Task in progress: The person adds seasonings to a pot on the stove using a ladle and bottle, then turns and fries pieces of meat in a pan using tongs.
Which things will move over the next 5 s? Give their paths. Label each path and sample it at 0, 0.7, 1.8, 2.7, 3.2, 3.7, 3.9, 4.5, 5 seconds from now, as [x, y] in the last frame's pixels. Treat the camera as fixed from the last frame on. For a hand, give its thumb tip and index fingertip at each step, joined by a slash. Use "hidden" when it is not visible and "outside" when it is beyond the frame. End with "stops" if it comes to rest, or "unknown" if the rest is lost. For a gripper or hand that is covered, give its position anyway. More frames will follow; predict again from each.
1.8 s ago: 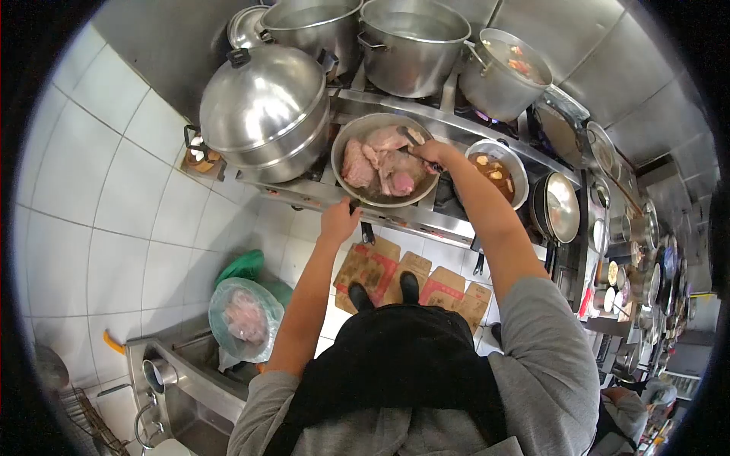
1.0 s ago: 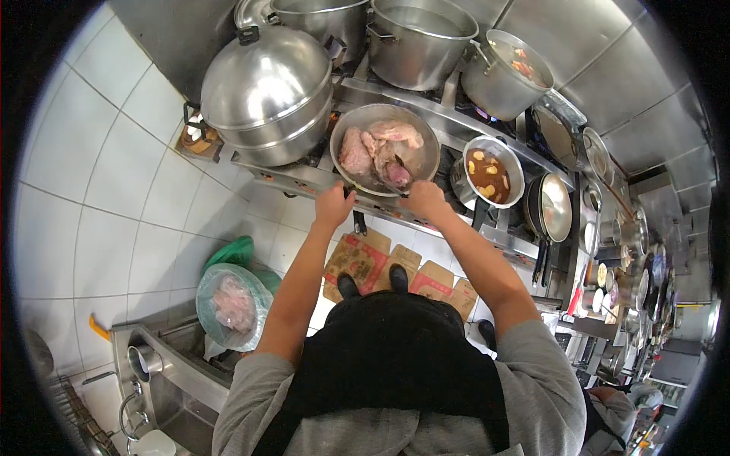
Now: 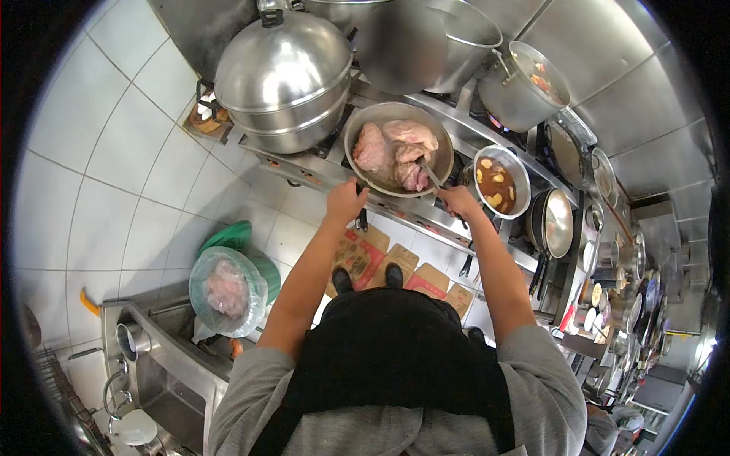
metal tongs: [433, 179] [418, 196] [419, 178] [400, 168] [393, 163] stops
left hand: [366, 190]/[354, 187] [375, 193]/[361, 191] stops
right hand: [433, 191]/[443, 205] [411, 193]/[412, 205] [420, 190]/[435, 192] [404, 203]/[418, 179] [391, 183]/[403, 172] [387, 182]/[408, 183] [389, 185]/[406, 185] [386, 181]/[401, 191] [388, 186]/[383, 179]

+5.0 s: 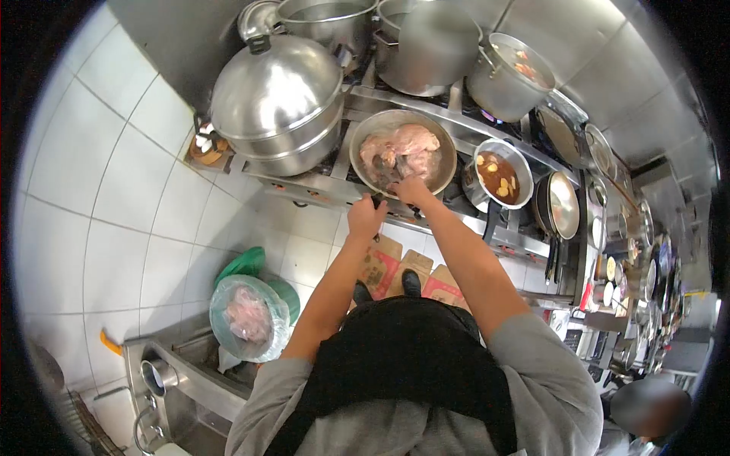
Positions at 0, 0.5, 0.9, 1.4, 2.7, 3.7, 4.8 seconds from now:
metal tongs: [396, 177] [419, 189] [419, 187] [427, 196] [573, 279] [592, 328] [593, 315]
left hand: [386, 203]/[371, 204] [388, 205]/[370, 196] [356, 251]/[340, 244] [356, 331]/[344, 327] [365, 279]/[355, 281] [393, 201]/[378, 206] [408, 332]/[398, 327]
right hand: [395, 194]/[389, 188] [415, 203]/[423, 213] [417, 203]/[421, 208] [429, 209]/[419, 224] [585, 287]/[566, 280] [599, 337]/[584, 327] [586, 326]/[587, 332]

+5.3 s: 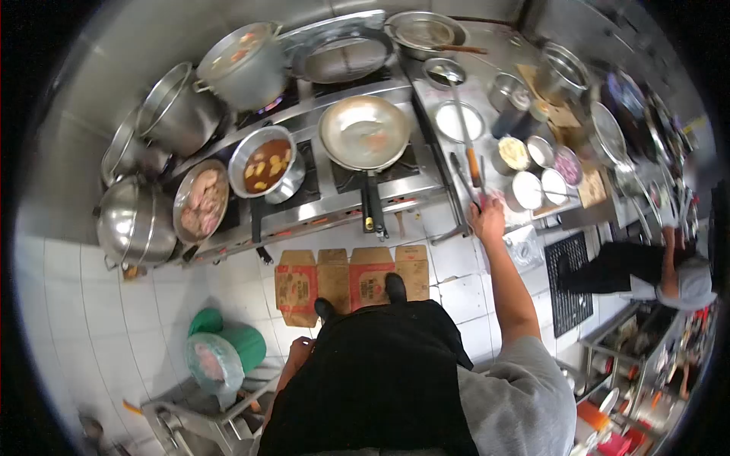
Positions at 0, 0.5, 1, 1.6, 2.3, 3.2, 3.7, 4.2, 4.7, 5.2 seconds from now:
metal tongs: [473, 188] [453, 235] [448, 242] [450, 280] [442, 237] hidden hidden hidden hidden hidden
left hand: [315, 341]/[312, 343] [333, 361]/[328, 366] [351, 406]/[349, 410] [355, 387]/[350, 386] [372, 400]/[369, 405] [383, 400]/[388, 410] [370, 404]/[374, 409] [393, 401]/[396, 407] [385, 380]/[389, 385] [397, 378]/[400, 383]
right hand: [473, 204]/[485, 199] [470, 213]/[482, 201] [482, 212]/[486, 205] [472, 301]/[470, 297] [455, 213]/[446, 223] [413, 277]/[423, 275] [418, 296]/[427, 289] [386, 284]/[393, 277] [414, 275]/[422, 274] [398, 277]/[407, 275]

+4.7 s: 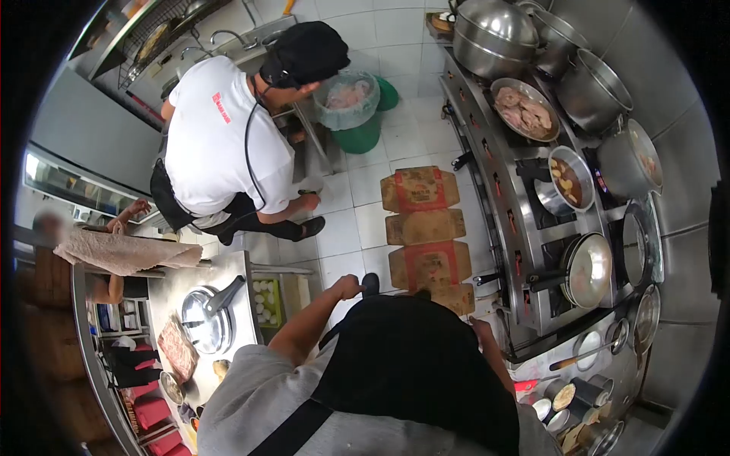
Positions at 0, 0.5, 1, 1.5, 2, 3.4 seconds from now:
left hand: [365, 288]/[355, 291] [363, 300]/[355, 302] [371, 298]/[362, 300] [384, 288]/[372, 290] [366, 302]/[354, 299] [167, 386]/[132, 372]
right hand: [470, 316]/[467, 323] [474, 303]/[470, 310] [473, 313]/[470, 314] [468, 328]/[467, 324] [463, 327]/[461, 323] [440, 315]/[442, 317]

